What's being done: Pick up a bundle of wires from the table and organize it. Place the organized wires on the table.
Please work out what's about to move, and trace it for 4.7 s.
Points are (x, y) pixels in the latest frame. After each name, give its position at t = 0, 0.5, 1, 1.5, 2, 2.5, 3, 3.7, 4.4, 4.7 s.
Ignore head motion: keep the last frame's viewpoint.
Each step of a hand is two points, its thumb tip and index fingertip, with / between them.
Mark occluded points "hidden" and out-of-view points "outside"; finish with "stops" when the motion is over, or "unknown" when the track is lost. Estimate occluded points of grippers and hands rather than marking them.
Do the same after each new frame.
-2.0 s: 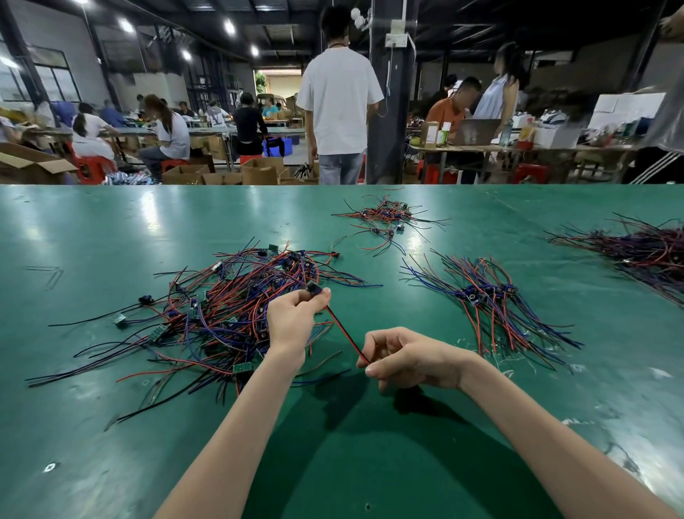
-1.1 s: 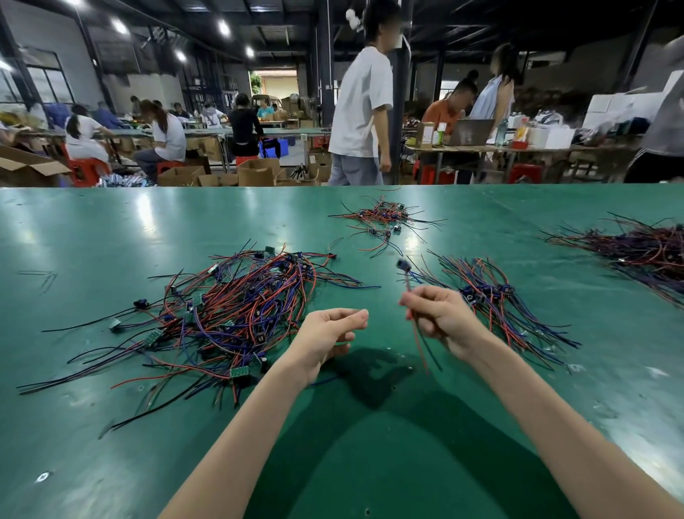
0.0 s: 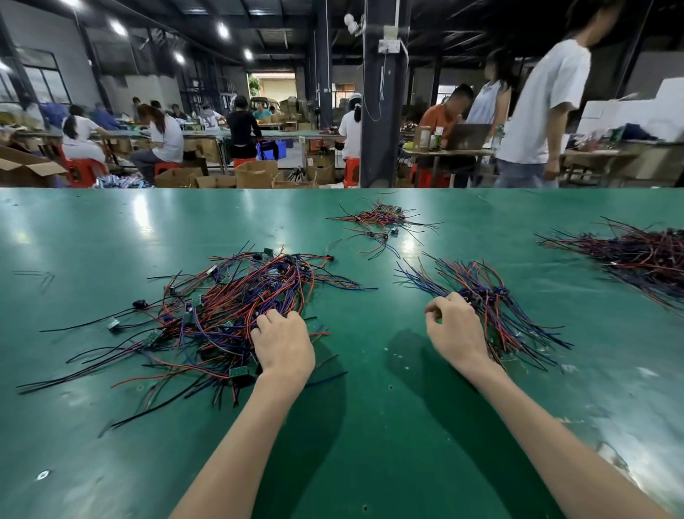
red, black and blue wire bundle with small circuit board: hidden (301, 352) (335, 341) (345, 345) (357, 313) (385, 325) (385, 325) (375, 338) (375, 349) (376, 351)
left hand: (300, 333)/(288, 322) (344, 339)/(339, 339) (362, 325)/(357, 321) (342, 344)/(354, 337) (354, 316)/(353, 308) (376, 325)/(372, 318) (361, 328)/(362, 326) (372, 336)/(373, 340) (383, 344)/(382, 348) (386, 341)/(384, 348)
right hand: (432, 312)/(428, 312) (405, 328)/(400, 330) (357, 356)/(358, 345) (399, 314)/(399, 315) (386, 309)/(387, 327) (386, 313)/(390, 316) (389, 311)/(395, 313) (374, 326)/(377, 324) (372, 329)/(371, 330) (373, 325)/(377, 329)

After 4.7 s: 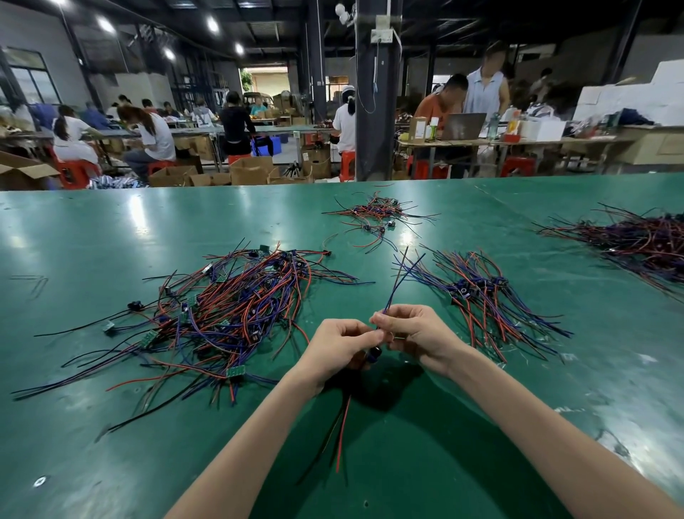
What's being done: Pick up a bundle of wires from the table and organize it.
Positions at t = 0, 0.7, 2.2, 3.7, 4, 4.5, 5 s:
right hand: (371, 320)/(375, 323) (373, 312)/(385, 317) (424, 286)/(429, 296) (427, 276)/(424, 288) (432, 279)/(427, 288) (425, 273)/(420, 284) (434, 275)/(429, 284)

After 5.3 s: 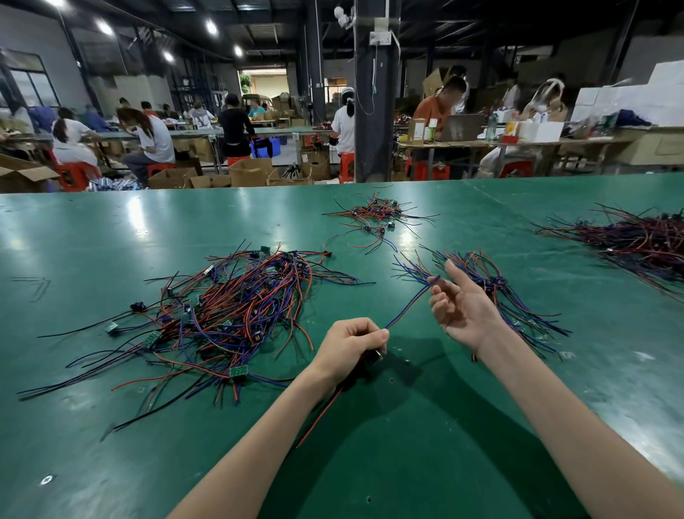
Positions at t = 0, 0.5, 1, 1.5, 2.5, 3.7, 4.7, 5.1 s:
red, black and blue wire bundle with small circuit board: (375, 345) (374, 344) (375, 346) (380, 345) (357, 327) (369, 329) (328, 305) (321, 306)
left hand: (388, 333)/(382, 349) (387, 331)/(383, 348) (389, 330)/(384, 346) (394, 334)/(388, 349) (357, 299)/(357, 312) (377, 329)/(380, 324) (328, 292)/(332, 297) (321, 291)/(326, 295)
right hand: (439, 262)/(432, 282) (441, 265)/(428, 282) (382, 304)/(382, 317) (420, 280)/(413, 300) (355, 342)/(357, 346) (365, 345)/(357, 342) (355, 350)/(354, 346) (355, 357)/(350, 351)

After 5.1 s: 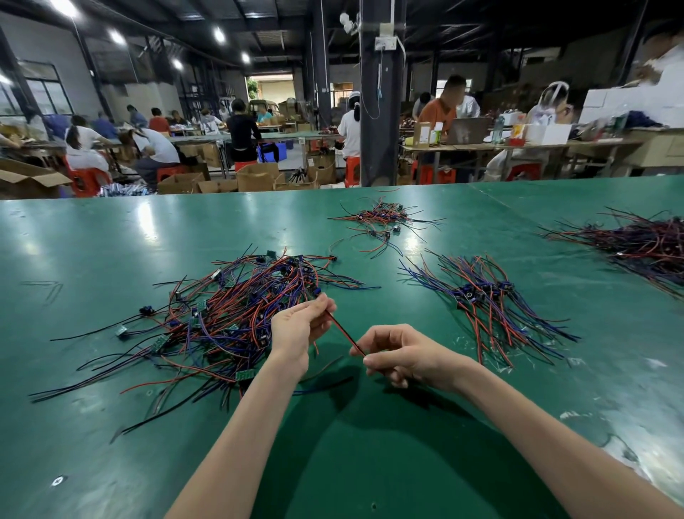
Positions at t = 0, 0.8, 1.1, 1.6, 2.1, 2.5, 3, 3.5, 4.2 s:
red, black and blue wire bundle with small circuit board: (327, 311) (320, 309) (323, 310) (332, 308) (370, 325) (348, 313) (323, 305) (317, 304) (318, 302)
left hand: (327, 296)/(332, 300) (321, 295)/(327, 300) (321, 294)/(328, 299) (332, 294)/(341, 300) (378, 316)/(383, 324) (353, 300)/(356, 304) (325, 294)/(330, 297) (319, 293)/(325, 295) (318, 291)/(325, 295)
right hand: (362, 362)/(356, 356) (366, 358)/(381, 370) (370, 365)/(374, 374) (392, 343)/(355, 357) (367, 341)/(363, 341) (361, 350)/(368, 353) (362, 368)/(371, 369) (366, 365)/(371, 371) (373, 368)/(374, 367)

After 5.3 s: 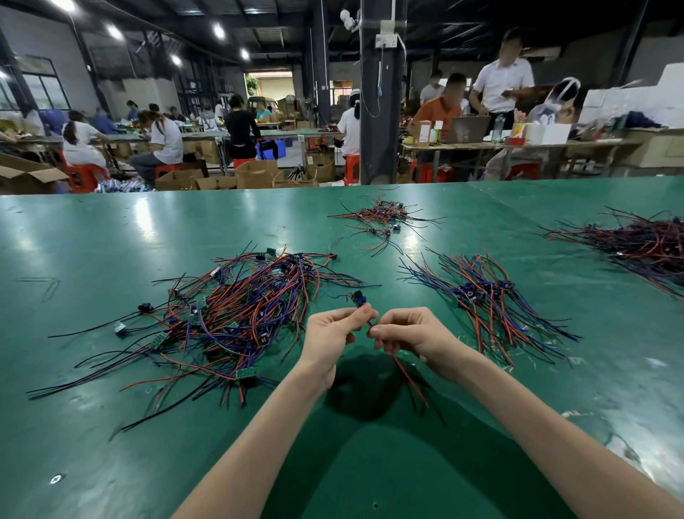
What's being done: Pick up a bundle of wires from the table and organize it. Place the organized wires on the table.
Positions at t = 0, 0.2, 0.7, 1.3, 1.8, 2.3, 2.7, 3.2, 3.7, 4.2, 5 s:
red, black and blue wire bundle with small circuit board: (370, 320) (346, 308) (323, 303) (368, 325) (460, 290) (471, 304) hidden hidden hidden hidden hidden
red, black and blue wire bundle with small circuit board: (246, 373) (246, 373) (246, 373) (246, 373) (246, 373) (246, 373) (246, 373) (246, 373) (320, 354) (358, 332) (381, 338)
left hand: (371, 304)/(376, 314) (348, 295)/(354, 302) (325, 292)/(329, 296) (370, 313)/(375, 321) (360, 308)/(374, 319) (348, 309)/(362, 320) (319, 332)/(321, 316) (315, 318)/(323, 322) (328, 327)/(339, 328) (355, 329)/(350, 331) (377, 330)/(384, 333)
right hand: (368, 335)/(374, 340) (369, 343)/(374, 347) (373, 356)/(387, 363) (371, 345)/(375, 346) (455, 289)/(454, 294) (485, 310)/(480, 308) (462, 297)/(459, 295) (340, 383)/(341, 371) (417, 323)/(422, 322) (395, 322)/(416, 344) (383, 323)/(387, 323)

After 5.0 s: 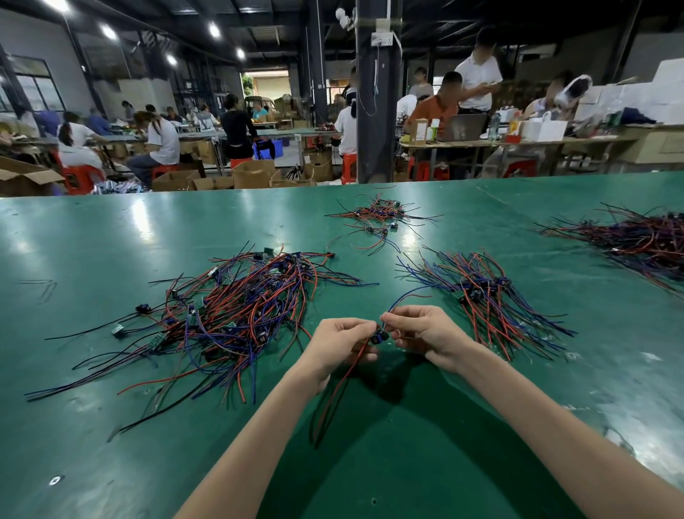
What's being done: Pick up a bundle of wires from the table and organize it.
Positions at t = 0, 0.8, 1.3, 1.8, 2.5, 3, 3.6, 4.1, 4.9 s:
red, black and blue wire bundle with small circuit board: (378, 335) (378, 346) (378, 345) (379, 348) (375, 352) stops
left hand: (375, 327)/(381, 331) (384, 336)/(393, 338) (386, 333)/(396, 337) (386, 335)/(393, 338) (385, 339)/(383, 345) stops
right hand: (380, 321)/(384, 320) (373, 327)/(378, 329) (372, 321)/(386, 328) (372, 318)/(384, 328) (380, 314)/(391, 321) (400, 302)/(405, 311) (419, 292)/(418, 309) (405, 290)/(403, 306) (385, 310)/(398, 318)

